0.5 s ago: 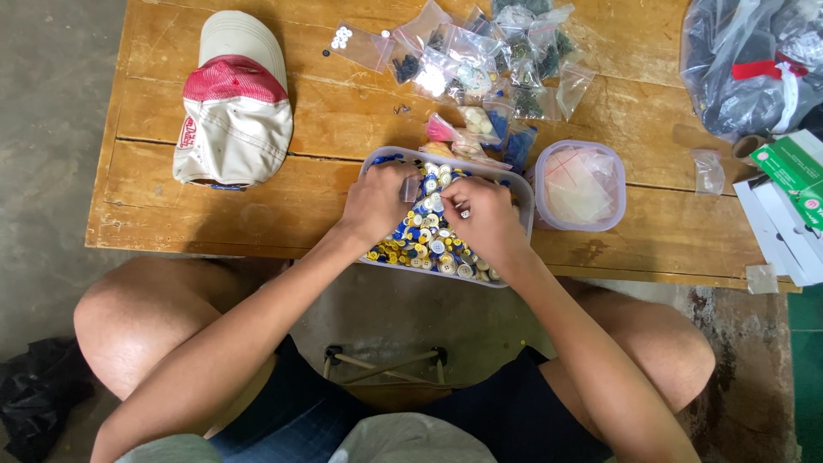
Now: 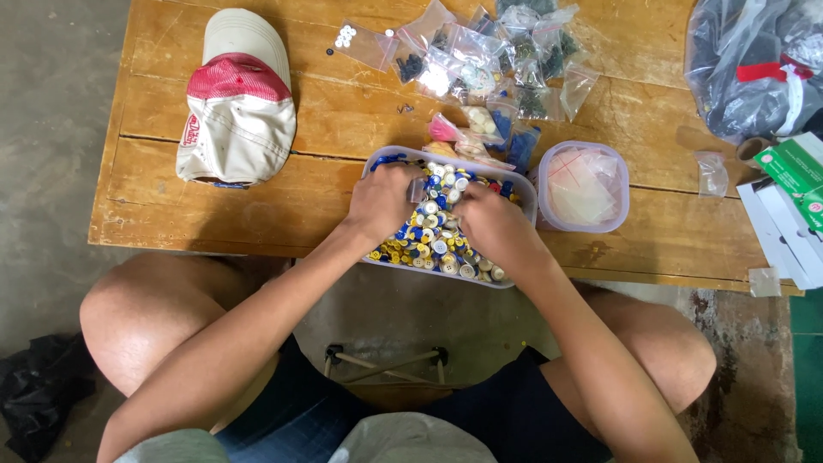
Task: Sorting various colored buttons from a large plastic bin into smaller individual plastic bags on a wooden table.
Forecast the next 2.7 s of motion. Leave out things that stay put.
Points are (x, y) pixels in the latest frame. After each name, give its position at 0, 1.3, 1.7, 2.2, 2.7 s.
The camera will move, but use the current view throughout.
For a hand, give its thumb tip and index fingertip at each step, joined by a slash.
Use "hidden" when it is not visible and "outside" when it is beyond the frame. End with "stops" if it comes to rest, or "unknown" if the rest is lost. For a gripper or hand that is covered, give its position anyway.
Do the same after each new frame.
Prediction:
small clear zip bag: (417, 190) (419, 190) (415, 189) (409, 174) (411, 174)
small blue button: hidden hidden (431, 183) (441, 176) (446, 178)
left hand: (406, 200)/(424, 183) (406, 197)/(421, 186) (416, 199)/(428, 189) (433, 180)/(440, 176) (442, 183)/(443, 177)
right hand: (464, 214)/(458, 212) (432, 192)/(429, 185) (442, 195)/(432, 184) (451, 184)/(447, 172) (453, 178)/(449, 167)

